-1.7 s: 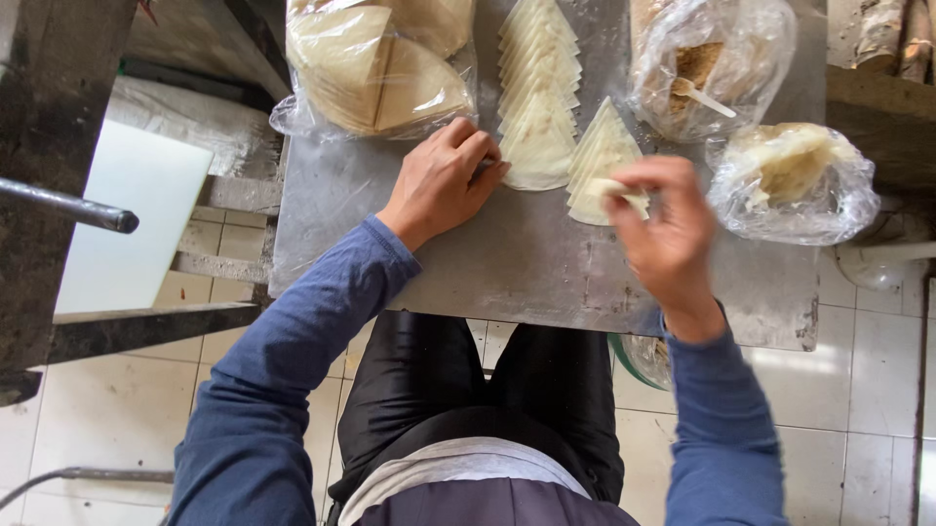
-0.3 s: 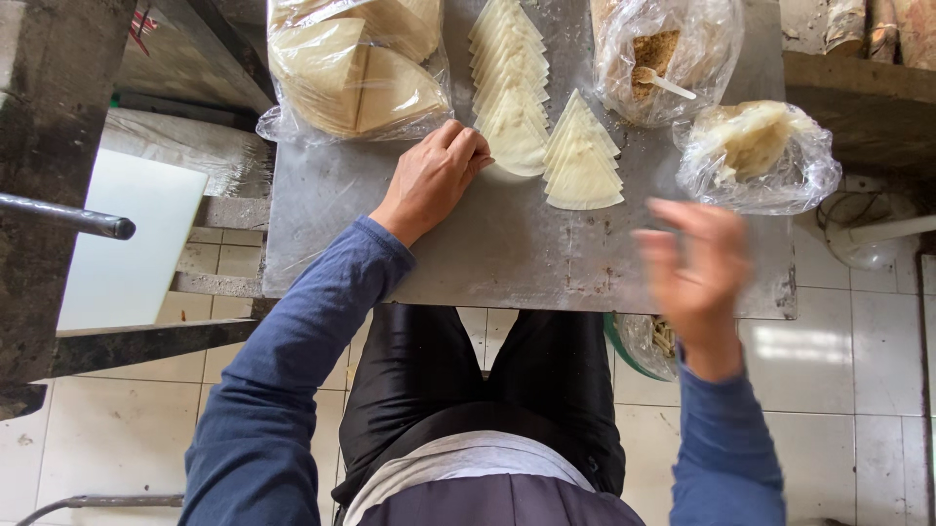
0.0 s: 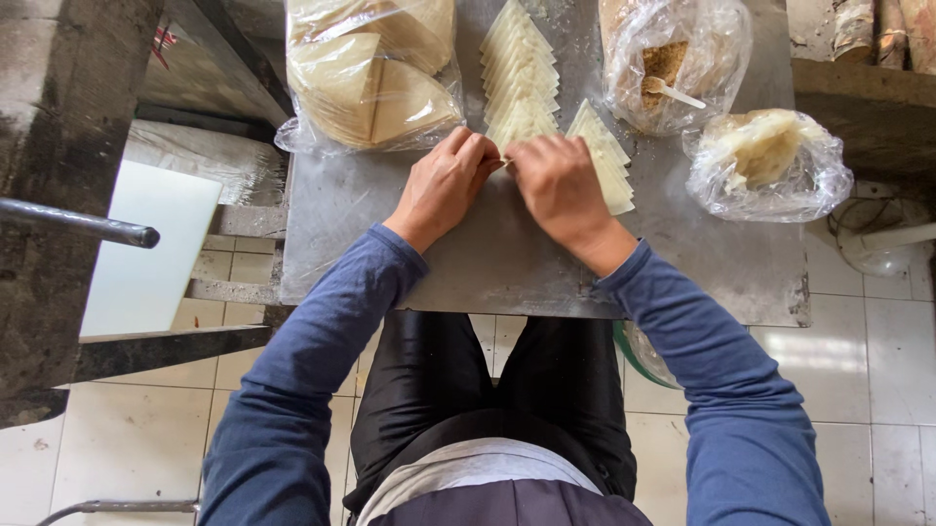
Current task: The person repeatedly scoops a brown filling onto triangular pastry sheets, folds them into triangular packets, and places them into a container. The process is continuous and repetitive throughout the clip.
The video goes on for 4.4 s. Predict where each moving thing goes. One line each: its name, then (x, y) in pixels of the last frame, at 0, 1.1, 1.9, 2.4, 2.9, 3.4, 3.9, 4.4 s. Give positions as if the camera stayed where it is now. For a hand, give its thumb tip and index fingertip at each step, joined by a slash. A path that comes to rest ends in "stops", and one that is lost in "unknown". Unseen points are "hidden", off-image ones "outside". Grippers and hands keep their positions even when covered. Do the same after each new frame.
white plastic spoon: (673, 92) (673, 92) (673, 92) (673, 92) (665, 83) (657, 79) (685, 79) (575, 174)
triangular pastry sheet: (519, 134) (521, 136) (519, 192) (536, 203) (533, 201) (529, 207) stops
left hand: (497, 163)/(490, 155) (491, 168)/(479, 163) (490, 158)/(483, 152) (508, 208)/(487, 197) (504, 205)/(494, 196) (504, 214)/(490, 198) stops
right hand: (507, 168)/(510, 150) (526, 117)/(527, 116) (503, 240)/(502, 201) (736, 87)/(745, 67) (675, 98)/(682, 90) (665, 82)/(667, 84) (699, 91)/(697, 88) (597, 184)/(593, 180)

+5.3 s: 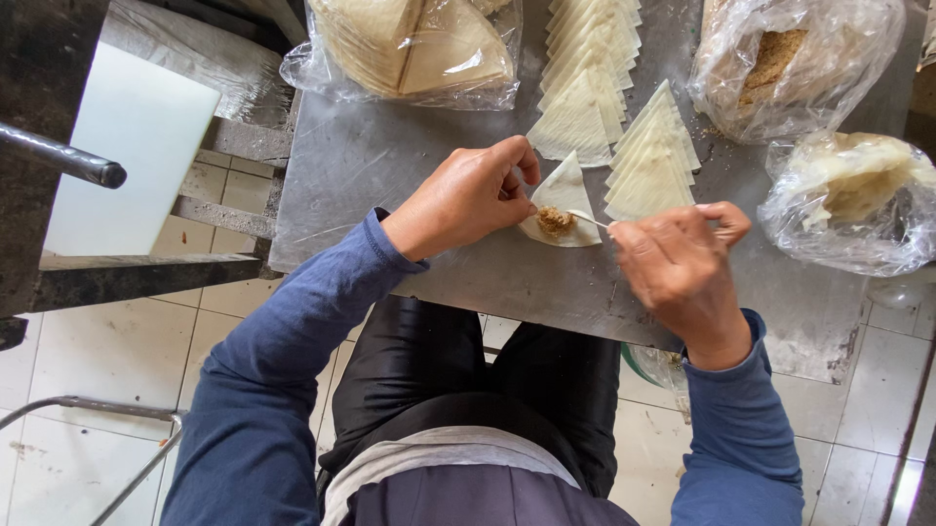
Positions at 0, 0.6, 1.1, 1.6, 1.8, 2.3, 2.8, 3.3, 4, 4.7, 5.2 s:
white plastic spoon: (579, 216) (682, 151) (771, 96) stops
triangular pastry sheet: (562, 209) (566, 212) (563, 210) (562, 209) (563, 207) (562, 199) (565, 194) (562, 189) (569, 192) (567, 189) (566, 181)
left hand: (527, 206)/(526, 179) (535, 203)/(536, 181) (536, 215)/(538, 194) (535, 226)/(537, 202) (535, 224)/(539, 204) (538, 236)/(549, 226) (539, 236)/(544, 222) (542, 224)/(549, 212) (550, 209)/(544, 186) (548, 207)/(545, 184) (552, 194)/(545, 183)
right hand: (617, 236)/(615, 226) (745, 111)/(751, 97) (596, 248)/(591, 233) (580, 233)/(578, 215) (570, 233)/(575, 213) (564, 243)/(565, 227) (562, 263)/(566, 226) (564, 239)/(566, 219) (567, 228)/(573, 210) (561, 216)/(568, 202) (564, 201)/(573, 190)

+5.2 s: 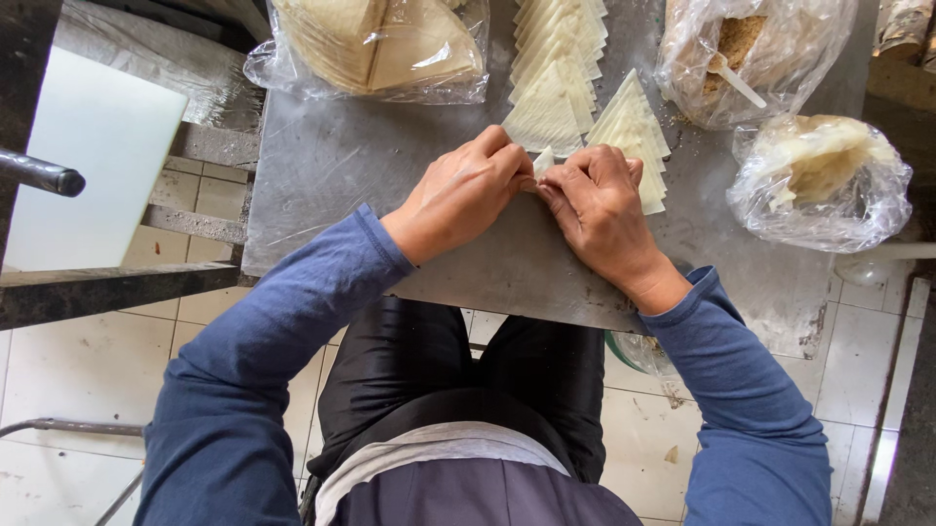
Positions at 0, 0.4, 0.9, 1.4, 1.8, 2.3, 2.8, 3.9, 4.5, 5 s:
triangular pastry sheet: (540, 171) (540, 168) (536, 194) (544, 176) (561, 171) hidden hidden hidden hidden hidden
triangular pastry sheet: hidden hidden hidden hidden hidden (624, 188) (624, 188) (633, 172) (697, 35) (557, 176)
left hand: (526, 184)/(519, 173) (523, 174)/(522, 160) (525, 200)/(513, 189) (511, 182)/(521, 162) (528, 167)/(526, 148) (506, 152)/(497, 136) (509, 149)/(501, 136) (515, 159)/(509, 150) (521, 158)/(524, 144) (529, 191)/(524, 151)
right hand: (539, 191)/(546, 179) (543, 188)/(550, 175) (541, 206)/(546, 194) (536, 209)/(546, 145) (565, 180)/(568, 164) (776, 369)/(774, 366) (743, 339)/(762, 340) (658, 162)/(659, 161) (739, 31)/(727, 35) (561, 229)/(547, 210)

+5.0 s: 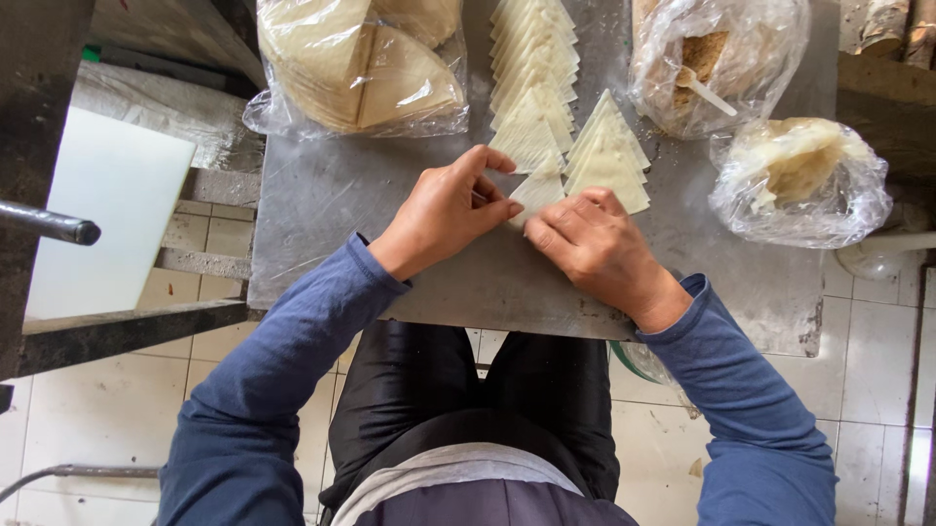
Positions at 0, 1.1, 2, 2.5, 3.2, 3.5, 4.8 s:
white plastic spoon: (705, 91) (686, 81) (715, 90) (617, 178) (551, 207) (550, 213) (688, 92)
triangular pastry sheet: (540, 191) (543, 206) stops
left hand: (514, 207)/(506, 170) (512, 213)/(507, 192) (507, 213)/(502, 192) (506, 212)/(501, 192) (506, 216)/(500, 196) (506, 214)/(500, 194) (516, 223)/(525, 202)
right hand: (547, 240)/(532, 224) (689, 111)/(698, 99) (731, 105)/(726, 96) (642, 193)/(635, 181) (590, 230)/(580, 216) (590, 237)/(574, 219) (578, 240)/(568, 228)

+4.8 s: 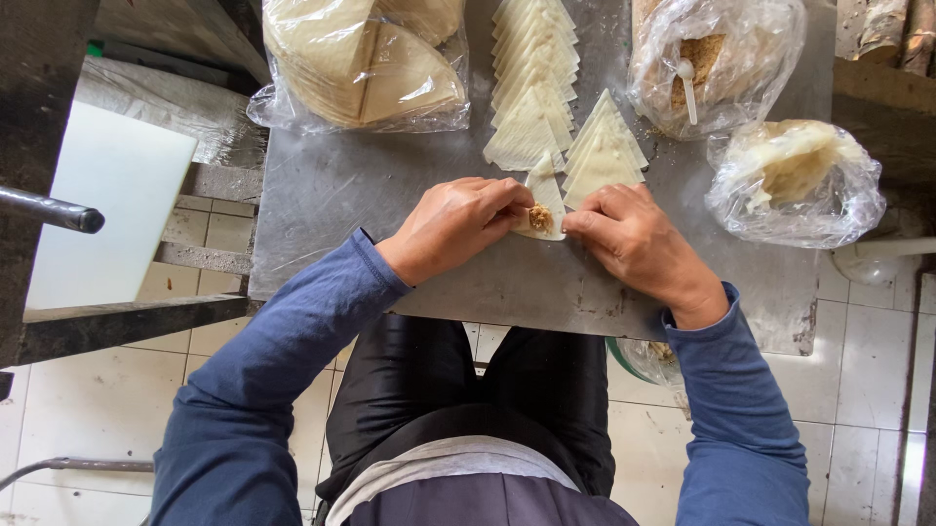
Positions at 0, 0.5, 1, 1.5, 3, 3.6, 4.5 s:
left hand: (516, 220)/(525, 198) (513, 224)/(522, 209) (515, 241)/(528, 223) (523, 229)/(527, 214) (524, 226)/(521, 214) (522, 209)/(521, 199) (528, 204)/(521, 192)
right hand: (576, 237)/(567, 224) (544, 226)/(545, 207) (542, 233)/(540, 218) (538, 235)/(537, 216) (536, 230)/(543, 211) (538, 224)/(544, 202) (543, 205)/(542, 189)

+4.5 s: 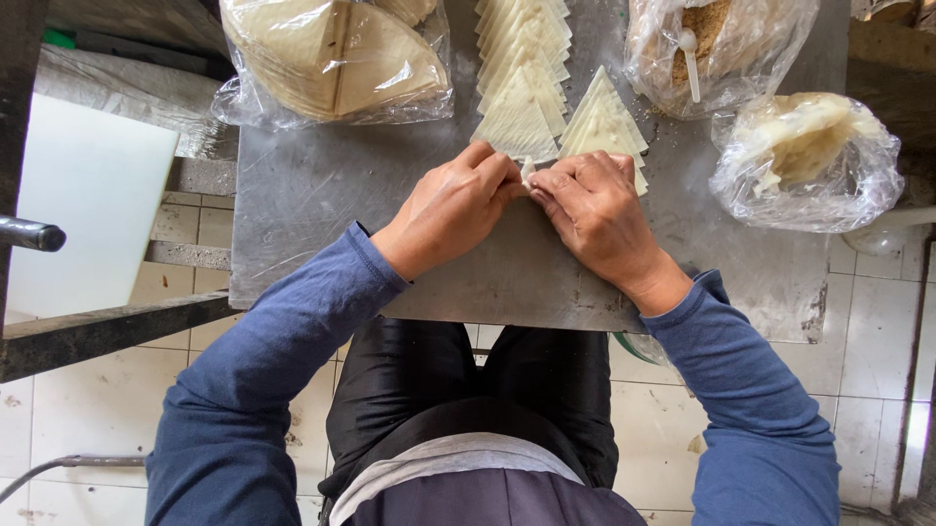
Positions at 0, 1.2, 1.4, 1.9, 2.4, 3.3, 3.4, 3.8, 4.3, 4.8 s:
triangular pastry sheet: hidden hidden hidden hidden (603, 171) (603, 171) (603, 171) (596, 173) (625, 119) (523, 167)
left hand: (518, 192)/(511, 179) (495, 139)/(499, 122) (490, 136)/(489, 125) (487, 136)/(479, 131) (487, 150)/(472, 133) (484, 148)/(472, 135) (487, 151)/(475, 139) (486, 150)/(479, 142) (491, 156)/(484, 147) (504, 154)/(501, 139)
right hand: (534, 193)/(532, 177) (512, 206)/(530, 126) (532, 202)/(537, 160) (547, 180)/(553, 163) (765, 341)/(779, 345) (853, 385)/(873, 382) (919, 397)/(933, 395) (604, 224)/(608, 199) (658, 100)/(658, 104) (536, 189)/(536, 186)

